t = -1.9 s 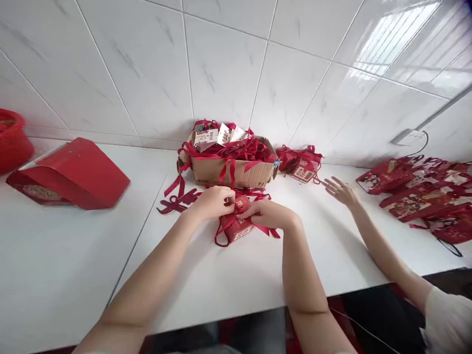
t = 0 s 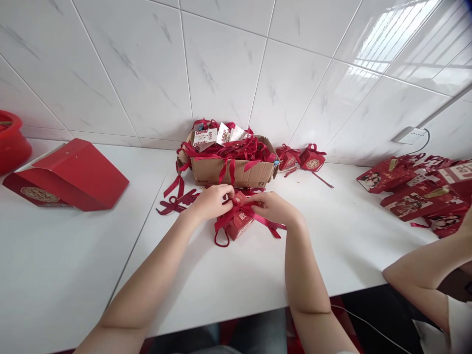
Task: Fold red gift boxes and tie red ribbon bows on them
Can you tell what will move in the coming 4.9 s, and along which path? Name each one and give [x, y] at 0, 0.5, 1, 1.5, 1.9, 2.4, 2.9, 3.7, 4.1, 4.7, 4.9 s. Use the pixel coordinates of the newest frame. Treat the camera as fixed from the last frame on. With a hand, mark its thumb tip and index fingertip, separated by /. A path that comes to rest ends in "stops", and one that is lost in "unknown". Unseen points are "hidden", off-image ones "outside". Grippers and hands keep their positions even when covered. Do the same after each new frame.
left hand: [230, 202]/[231, 203] [233, 205]/[237, 205] [236, 200]/[236, 204] [238, 200]/[239, 204] [239, 199]/[238, 202] [236, 197]/[236, 200] [230, 194]/[232, 195] [235, 200]/[231, 201] [229, 198]/[228, 202] [235, 199]/[233, 203] [234, 198]/[232, 203]
right hand: [256, 208]/[241, 206] [249, 209]/[235, 208] [251, 214]/[232, 218] [250, 215]/[233, 222] [250, 209]/[239, 206] [247, 212]/[241, 220] [257, 196]/[249, 190] [239, 205]/[235, 206] [241, 204]/[236, 207] [241, 201]/[236, 207] [237, 204]/[236, 207]

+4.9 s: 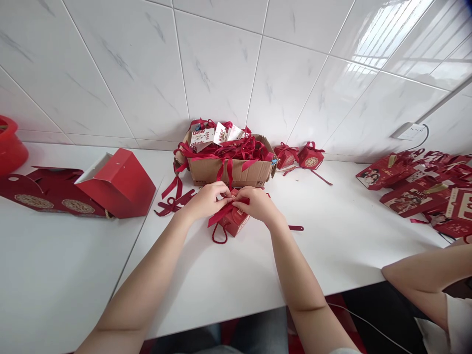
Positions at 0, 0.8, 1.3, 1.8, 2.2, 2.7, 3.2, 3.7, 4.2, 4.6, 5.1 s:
left hand: [233, 198]/[230, 203] [230, 205]/[234, 200] [237, 196]/[235, 192] [231, 193]/[228, 193] [228, 194]/[225, 195] [222, 197]/[225, 197] [242, 205]/[241, 203] [240, 201]/[236, 203] [240, 202]/[237, 205] [225, 186]/[223, 191] [225, 199]/[228, 199]

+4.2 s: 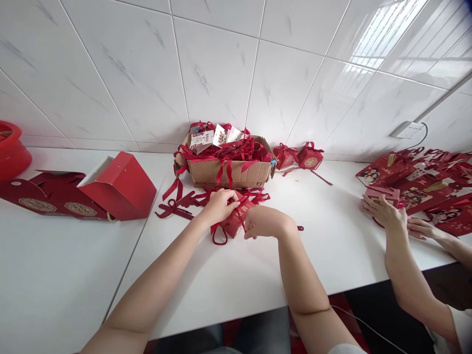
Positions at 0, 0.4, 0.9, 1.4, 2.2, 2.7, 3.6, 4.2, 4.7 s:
small red gift box with ribbon bow and cord handle: [233, 218] [233, 216] [233, 217] [233, 217] [233, 216] [231, 222] [312, 193] [316, 194] [316, 194]
plain red gift box with window: [121, 187] [121, 187] [121, 187] [121, 187] [121, 187] [121, 187] [121, 187] [123, 191] [145, 205]
left hand: [241, 203]/[237, 206] [225, 187]/[223, 192] [225, 200]/[228, 200] [225, 198]/[227, 199] [207, 187]/[213, 176] [170, 185]/[182, 182] [162, 177]/[169, 179] [142, 195]/[96, 177] [160, 218]/[103, 201]
right hand: [247, 237]/[255, 240] [259, 196]/[261, 203] [242, 204]/[228, 204] [249, 204]/[228, 207] [253, 210]/[243, 180] [252, 230]/[237, 187] [307, 194]/[336, 186] [311, 184]/[351, 178] [256, 215]/[271, 198]

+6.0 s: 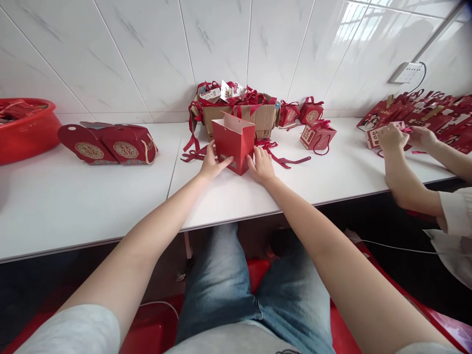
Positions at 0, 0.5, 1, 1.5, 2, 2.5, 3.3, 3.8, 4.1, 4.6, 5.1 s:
plain red gift box with window: [234, 143] [233, 150] [238, 156] [238, 161] [241, 156] [240, 162] [234, 181] [236, 180] [236, 180] [239, 184] [229, 165]
left hand: [234, 158]/[218, 140] [227, 150]/[221, 144] unknown
right hand: [248, 156]/[249, 149] [249, 155]/[246, 145] [256, 146]/[246, 147] [259, 138]/[255, 134] [253, 134]/[251, 137] [253, 139]/[249, 142] [240, 150]/[244, 143] [242, 148]/[242, 146] [243, 148]/[244, 147] [241, 149]/[245, 152] [240, 150]/[243, 143]

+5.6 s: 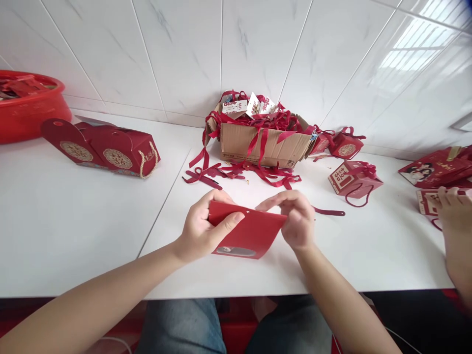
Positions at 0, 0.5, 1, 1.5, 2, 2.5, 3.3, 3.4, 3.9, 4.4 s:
plain red gift box with window: [247, 231] [245, 234] [247, 232] [244, 231] [231, 211] [223, 215] [218, 203] [218, 203] [212, 205] [221, 205]
dark red bow-shaped strap: hidden hidden hidden [251, 171] [267, 202] [243, 205] [231, 233] [229, 231] [223, 233] [252, 242]
left hand: [241, 216]/[230, 215] [235, 220]/[229, 218] [236, 218]/[231, 216] [236, 215]/[226, 215] [225, 197]/[215, 199] [226, 202]/[219, 197] [231, 229]/[233, 224] [228, 223]/[232, 224] [230, 217]/[215, 187] [218, 199]/[207, 167]
right hand: [288, 205]/[273, 201] [254, 163]/[251, 162] [245, 168]/[246, 168] [246, 171]/[246, 167] [272, 198]/[269, 208] [250, 201]/[247, 212] [240, 218]/[237, 245] [237, 218]/[234, 243] [233, 221]/[232, 243] [257, 235]/[254, 253]

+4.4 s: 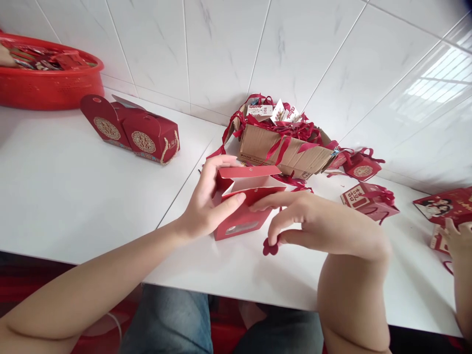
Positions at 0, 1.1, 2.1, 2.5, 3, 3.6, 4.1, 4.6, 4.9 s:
plain red gift box with window: [246, 204] [247, 210] [244, 211] [243, 212] [242, 212] [249, 212] [251, 198] [260, 210] [262, 208]
dark red bow-shaped strap: [271, 246] [266, 199] [264, 210] [261, 195] [261, 193] [268, 198] [258, 211] [265, 232] [282, 234]
left hand: [244, 197]/[238, 164] [243, 200]/[248, 198] [246, 195]/[244, 190] [245, 197]/[244, 192] [245, 196]/[246, 193] [244, 208]/[250, 205] [256, 217]/[254, 211] [260, 229]/[265, 229] [261, 227]/[267, 226]
right hand: [275, 239]/[272, 257] [268, 198]/[260, 204] [270, 207]/[262, 210] [263, 198]/[259, 201] [262, 197]/[257, 199] [262, 200]/[267, 195] [263, 206]/[275, 222] [273, 229]/[277, 237] [282, 262]/[278, 265]

